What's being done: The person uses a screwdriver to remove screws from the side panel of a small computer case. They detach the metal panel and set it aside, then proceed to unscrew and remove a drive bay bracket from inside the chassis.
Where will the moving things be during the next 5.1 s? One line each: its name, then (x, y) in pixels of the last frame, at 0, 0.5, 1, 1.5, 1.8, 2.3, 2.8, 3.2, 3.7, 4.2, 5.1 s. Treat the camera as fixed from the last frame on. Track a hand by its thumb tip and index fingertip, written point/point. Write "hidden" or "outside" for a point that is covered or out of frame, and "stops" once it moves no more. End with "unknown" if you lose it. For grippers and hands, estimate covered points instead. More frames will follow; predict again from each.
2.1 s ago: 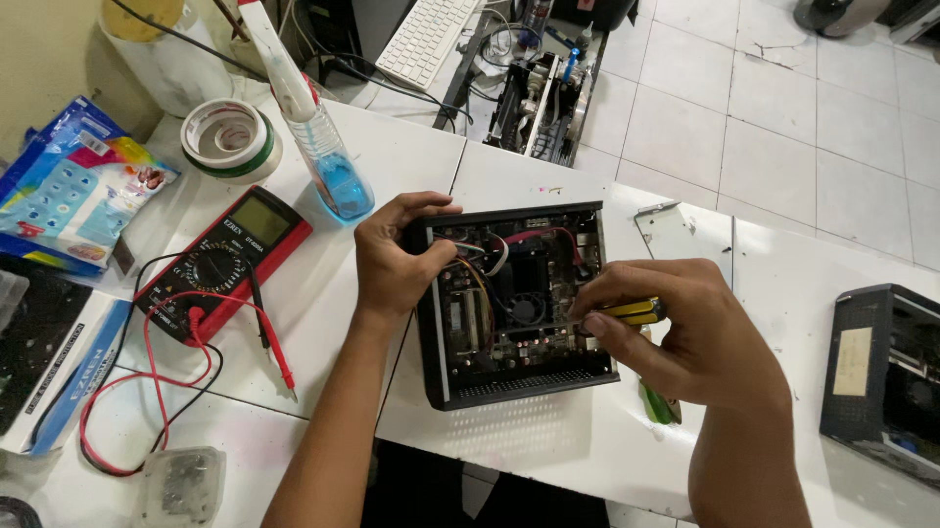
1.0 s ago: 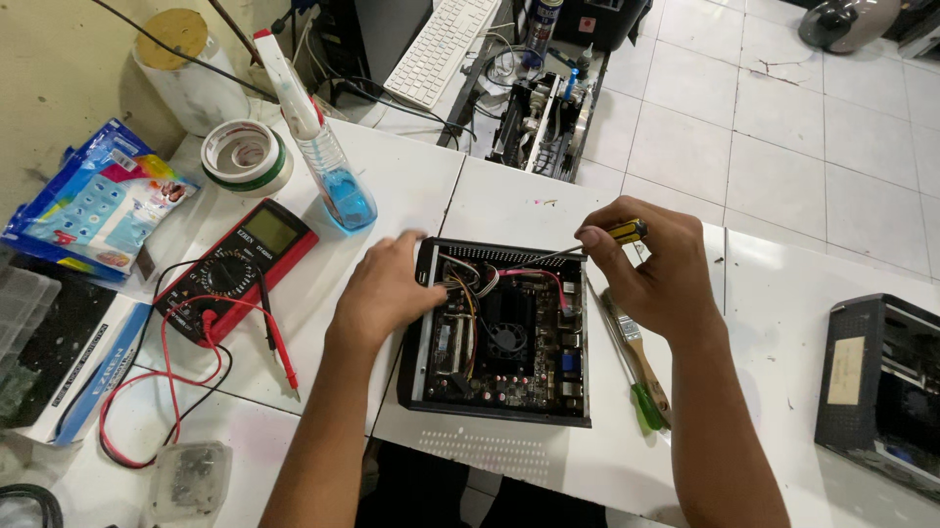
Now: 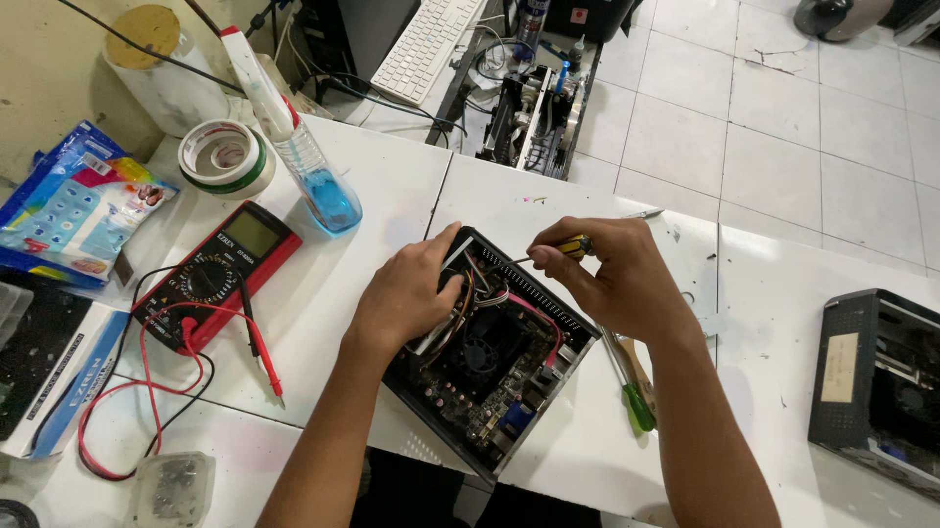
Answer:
open black mini computer case: (488, 352) (490, 345) (496, 350) (507, 337) (515, 340) (516, 344) (517, 346) (517, 347) (516, 345) (508, 351) (516, 356)
yellow and black screwdriver: (551, 252) (584, 237) (587, 247) (568, 257) (548, 256) (527, 251) (526, 251) (528, 248) (503, 263) (500, 218) (488, 226)
left hand: (454, 278)/(456, 225) (420, 286)/(432, 255) (426, 300)/(443, 264) (443, 265)/(448, 240) (467, 258)/(463, 233) (458, 252)/(474, 236) (458, 252)/(473, 237) (460, 250)/(473, 235) (460, 247)/(472, 231) (465, 263)/(490, 234) (488, 255)/(485, 249)
right hand: (536, 247)/(526, 254) (579, 225)/(573, 237) (585, 235)/(583, 239) (573, 244)/(576, 246) (553, 249)/(558, 250) (523, 241)/(532, 245) (520, 241)/(529, 247) (519, 243)/(526, 243) (495, 257)/(501, 261) (496, 199)/(502, 208) (467, 217)/(467, 207)

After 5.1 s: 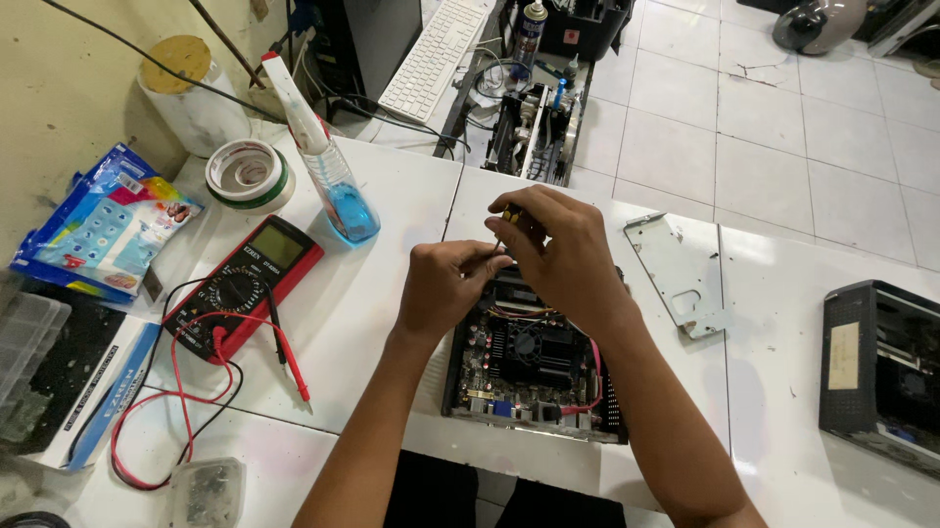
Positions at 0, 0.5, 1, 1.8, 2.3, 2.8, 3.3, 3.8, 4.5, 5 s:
yellow and black screwdriver: (507, 227) (517, 228) (488, 235) (513, 222) (494, 223) (523, 230) (511, 220) (508, 221) (433, 199) (429, 198)
left hand: (506, 257)/(503, 251) (501, 257)/(505, 244) (497, 251)/(497, 246) (501, 249)/(508, 241) (497, 251)/(497, 242) (518, 256)/(520, 245) (503, 256)/(500, 245) (507, 250)/(501, 239) (462, 224)/(446, 210) (457, 220)/(442, 208)
right hand: (490, 218)/(490, 209) (505, 224)/(516, 188) (509, 228)/(495, 206) (501, 221)/(523, 180) (494, 223)/(514, 201) (500, 216)/(519, 192) (505, 220)/(518, 209) (511, 225)/(517, 204) (486, 274)/(473, 251) (501, 246)/(489, 236)

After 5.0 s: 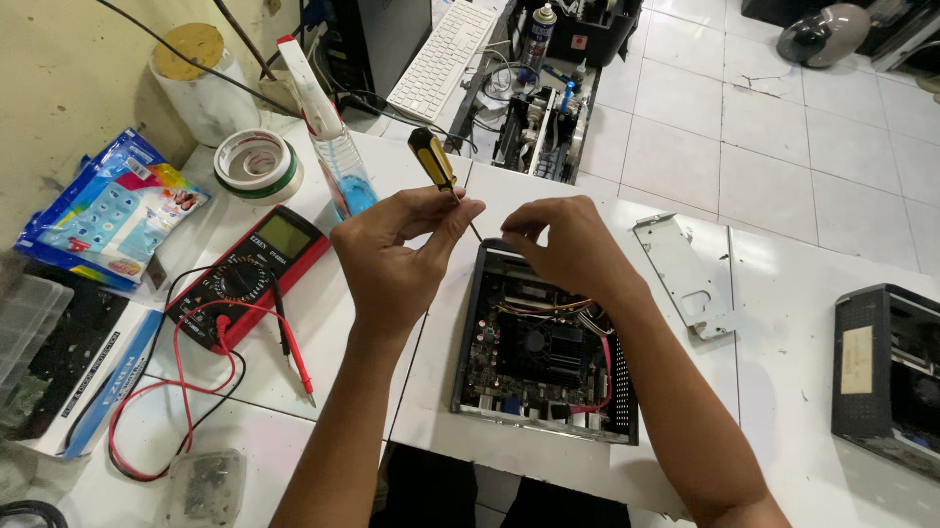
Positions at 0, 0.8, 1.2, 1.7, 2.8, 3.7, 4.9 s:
yellow and black screwdriver: (445, 180) (445, 171) (438, 167) (469, 166) (552, 304) (528, 313) (528, 312)
left hand: (473, 203)/(458, 191) (453, 192)/(442, 186) (447, 189)/(433, 184) (454, 195)/(447, 187) (501, 320)/(520, 251) (475, 320)/(497, 299) (475, 318)/(495, 293)
right hand: (513, 238)/(501, 228) (493, 231)/(488, 221) (440, 220)/(462, 215) (482, 182)/(480, 175) (536, 313)/(527, 313) (508, 330)/(504, 340) (506, 326)/(507, 338)

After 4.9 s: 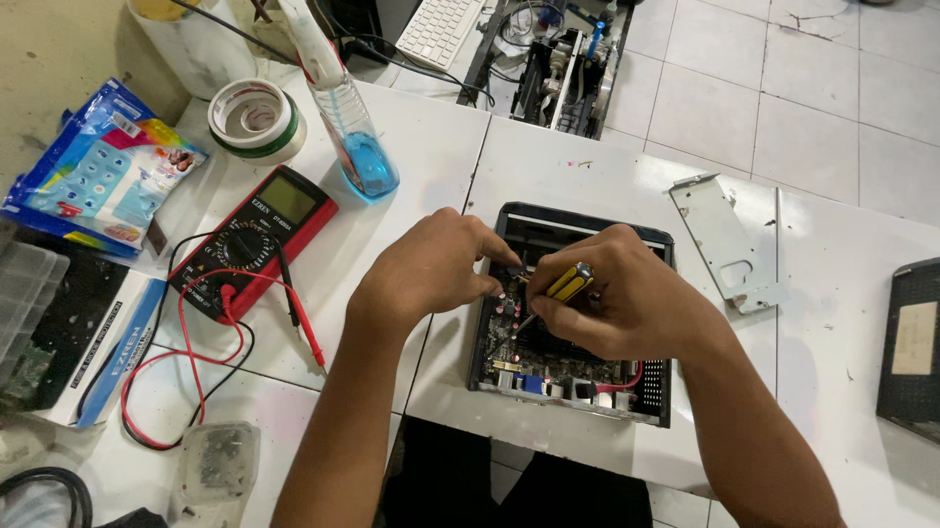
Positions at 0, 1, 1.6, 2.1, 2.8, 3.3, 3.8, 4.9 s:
yellow and black screwdriver: (558, 290) (514, 312) (542, 291) (545, 287) (542, 290) (541, 293) (525, 294) (534, 287)
left hand: (494, 290)/(517, 263) (497, 360)/(491, 356) (519, 341)/(532, 333) (525, 341)/(524, 320) (520, 339)/(524, 323) (519, 340)/(527, 327) (519, 343)/(516, 325) (523, 332)/(519, 321)
right hand: (532, 306)/(533, 318) (498, 338)/(507, 335) (544, 283)/(520, 259) (529, 296)/(529, 268) (523, 297)/(528, 277) (525, 300)/(521, 277) (526, 301)/(517, 270) (523, 289)/(533, 272)

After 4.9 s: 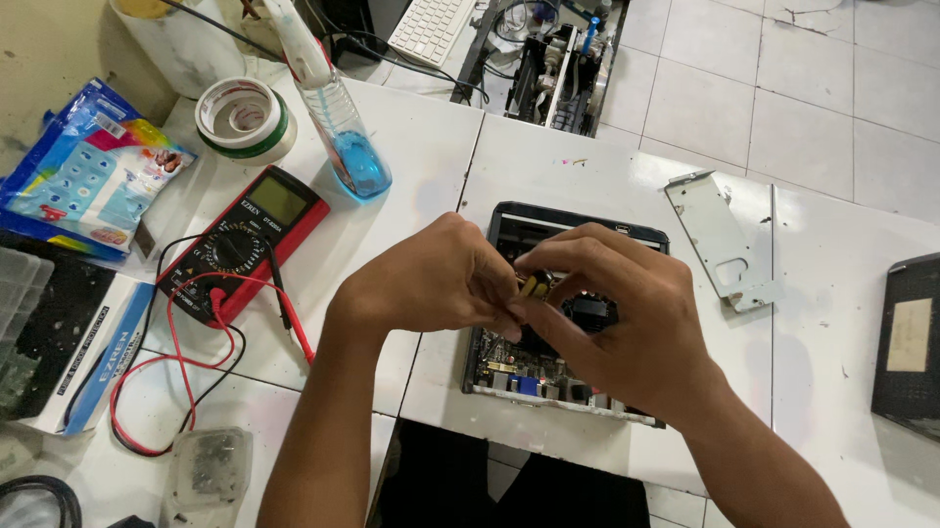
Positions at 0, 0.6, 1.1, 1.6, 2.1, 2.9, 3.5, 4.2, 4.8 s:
yellow and black screwdriver: (527, 289) (533, 290) (525, 290) (521, 295) (521, 284) (516, 291) (521, 297) (532, 295) (513, 275)
left hand: (517, 335)/(513, 323) (525, 342)/(519, 321) (525, 350)/(506, 325) (518, 342)/(501, 327) (514, 337)/(509, 316) (513, 342)/(500, 322) (506, 328)/(484, 320) (521, 340)/(515, 326) (517, 326)/(517, 304)
right hand: (516, 292)/(526, 275) (516, 296)/(523, 273) (510, 298)/(530, 270) (502, 307)/(521, 274) (534, 286)/(539, 240) (517, 297)/(517, 263) (500, 325)/(502, 266) (529, 315)/(519, 252) (563, 265)/(550, 232)

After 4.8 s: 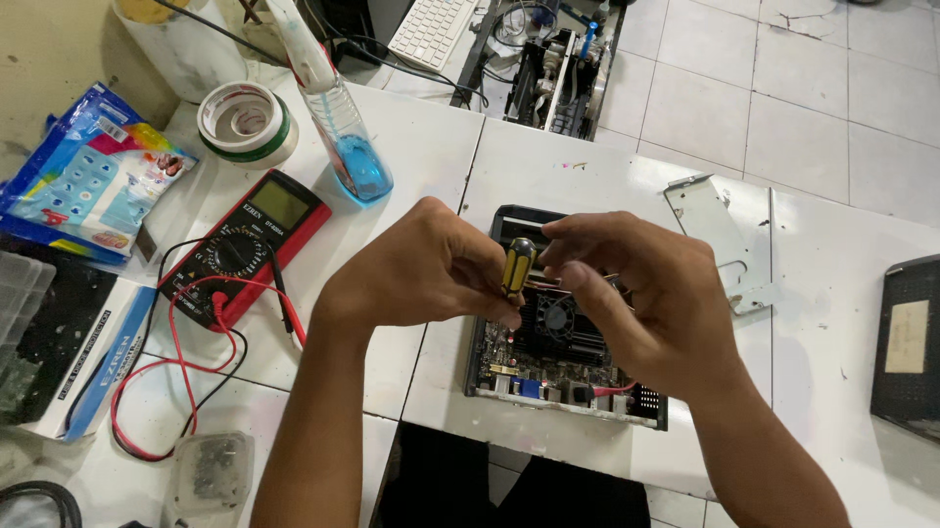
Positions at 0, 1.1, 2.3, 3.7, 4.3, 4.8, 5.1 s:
yellow and black screwdriver: (514, 279) (378, 193) (768, 210) (752, 231) (747, 240) (744, 240) (762, 242)
left hand: (518, 329)/(519, 307) (431, 214)/(411, 195) (619, 326)/(649, 254) (574, 374)/(599, 278) (553, 346)/(607, 272) (555, 358)/(609, 271) (550, 358)/(600, 258)
right hand: (564, 268)/(551, 236) (490, 174)/(484, 175) (747, 197)/(748, 202) (726, 224)/(736, 234) (722, 228)/(735, 237) (719, 232)/(731, 239) (734, 229)/(747, 233)

